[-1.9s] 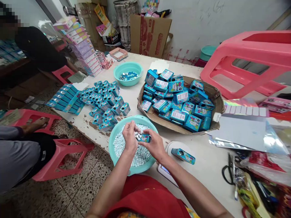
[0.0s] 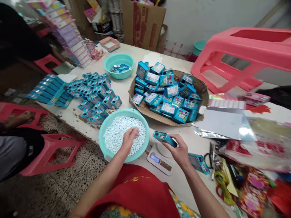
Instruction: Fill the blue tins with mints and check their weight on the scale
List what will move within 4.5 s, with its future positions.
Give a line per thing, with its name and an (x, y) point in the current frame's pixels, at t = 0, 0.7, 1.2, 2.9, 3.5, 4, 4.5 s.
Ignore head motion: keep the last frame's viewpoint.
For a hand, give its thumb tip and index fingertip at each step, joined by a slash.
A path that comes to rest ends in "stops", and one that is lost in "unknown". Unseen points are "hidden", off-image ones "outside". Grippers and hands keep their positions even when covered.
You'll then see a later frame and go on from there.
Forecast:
blue mint tin: (165, 139) (148, 132) (171, 143) (148, 130) (95, 117) (95, 120) (95, 120)
blue mint tin: (199, 163) (199, 163) (199, 163) (199, 163) (199, 163) (168, 145) (167, 142)
left hand: (136, 128)/(139, 129) (139, 127)/(138, 123) (131, 135)/(131, 133) (149, 135)/(150, 124) (110, 110)/(110, 106) (130, 130)/(128, 126) (133, 135)/(132, 136)
right hand: (164, 142)/(167, 137) (144, 136)/(148, 130) (172, 147)/(176, 142) (160, 138)/(164, 128) unknown

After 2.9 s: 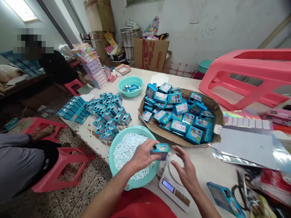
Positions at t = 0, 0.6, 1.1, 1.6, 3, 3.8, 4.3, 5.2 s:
blue mint tin: (160, 151) (108, 133) (108, 135) stops
blue mint tin: (226, 199) (226, 199) (183, 169) (182, 166) (183, 168) (145, 155) (151, 150) (95, 134)
left hand: (162, 156)/(162, 144) (122, 127)/(122, 123) (140, 149)/(139, 143) (144, 154)/(143, 155) (136, 150)/(135, 154) (139, 147)/(142, 138) (140, 158)/(139, 140) (100, 136)/(92, 133)

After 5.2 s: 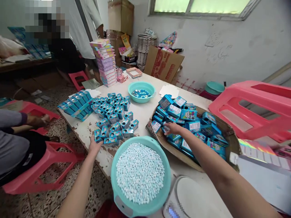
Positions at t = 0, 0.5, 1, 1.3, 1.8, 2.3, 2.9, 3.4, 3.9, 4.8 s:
blue mint tin: hidden hidden (178, 146) (198, 158) (161, 177) (157, 178) (156, 174) (155, 172) (164, 169) (157, 173)
left hand: (103, 139)/(94, 134) (135, 173)/(133, 162) (151, 166)/(145, 161) (143, 160)/(143, 162) (145, 155)/(145, 159) (150, 156)/(149, 160) (151, 155)/(151, 163) (149, 153)/(149, 152) (152, 162)/(151, 159) (148, 152)/(147, 156)
right hand: (167, 135)/(164, 125) (167, 135)/(169, 126) (173, 141)/(180, 132) (203, 156)/(193, 151) (159, 185)/(162, 177) (154, 184)/(157, 173) (154, 181)/(157, 171) (153, 177)/(155, 168) (162, 177)/(166, 167) (154, 180)/(158, 170)

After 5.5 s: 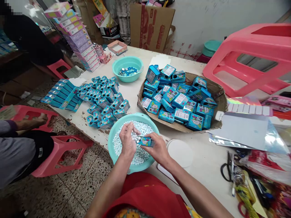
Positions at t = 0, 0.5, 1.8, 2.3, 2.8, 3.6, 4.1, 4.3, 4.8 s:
blue mint tin: (145, 141) (146, 140) (186, 151) (186, 155) stops
blue mint tin: hidden (167, 115) (167, 115) (167, 115) (171, 114) (169, 128) (159, 142) (150, 147) (143, 143)
handful of white mints: hidden hidden hidden (142, 139) (132, 139) (131, 141) (128, 140) (127, 140) (132, 140)
left hand: (132, 123)/(134, 129) (135, 124)/(135, 129) (148, 134)/(143, 129) (146, 139)/(145, 138) (131, 131)/(134, 131) (130, 133)/(132, 135) unknown
right hand: (142, 146)/(144, 138) (143, 145)/(145, 138) (185, 154)/(189, 149) (167, 120)/(168, 114) (173, 116)/(172, 115) (173, 133)/(170, 122) (167, 137)/(162, 133) (153, 146)/(151, 135) (142, 147)/(140, 140)

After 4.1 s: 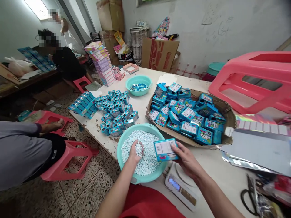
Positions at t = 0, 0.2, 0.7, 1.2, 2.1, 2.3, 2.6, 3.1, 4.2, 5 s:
blue mint tin: (166, 150) (157, 154) (151, 150) (152, 148) (152, 146) (152, 146) (160, 148) (161, 146) (151, 147) (144, 145)
handful of white mints: (137, 146) (137, 144) (142, 143) (144, 141) (147, 138) hidden hidden hidden hidden hidden
right hand: (174, 143)/(170, 141) (161, 151)/(159, 142) (150, 153)/(149, 146) (148, 151)/(152, 140) (147, 147)/(151, 138) (148, 147)/(151, 137) (157, 149)/(161, 141) (159, 148)/(163, 143) (149, 150)/(151, 142) (141, 147)/(144, 141)

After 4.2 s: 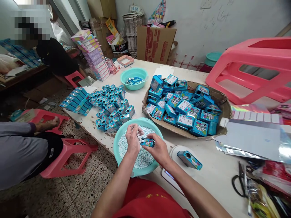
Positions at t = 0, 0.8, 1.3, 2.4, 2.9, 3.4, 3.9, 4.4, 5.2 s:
blue mint tin: (190, 160) (190, 160) (190, 160) (190, 160) (190, 160) (190, 160) (190, 160) (195, 160) (109, 136)
blue mint tin: (147, 142) (138, 141) (139, 139) (191, 194) (214, 209) (223, 208) (221, 208) outside (176, 164)
left hand: (137, 125)/(137, 127) (128, 125)/(129, 132) (130, 123)/(129, 130) (141, 141)/(141, 142) (190, 152)/(191, 156) (192, 152)/(199, 155) (159, 144)/(159, 142) (191, 158)/(195, 152) (109, 137)/(107, 135)
right hand: (144, 146)/(147, 138) (136, 143)/(139, 137) (135, 140)/(140, 136) (189, 196)/(196, 196) (214, 210)/(220, 209) (223, 208)/(228, 208) (223, 210)/(229, 210) outside (177, 168)/(185, 165)

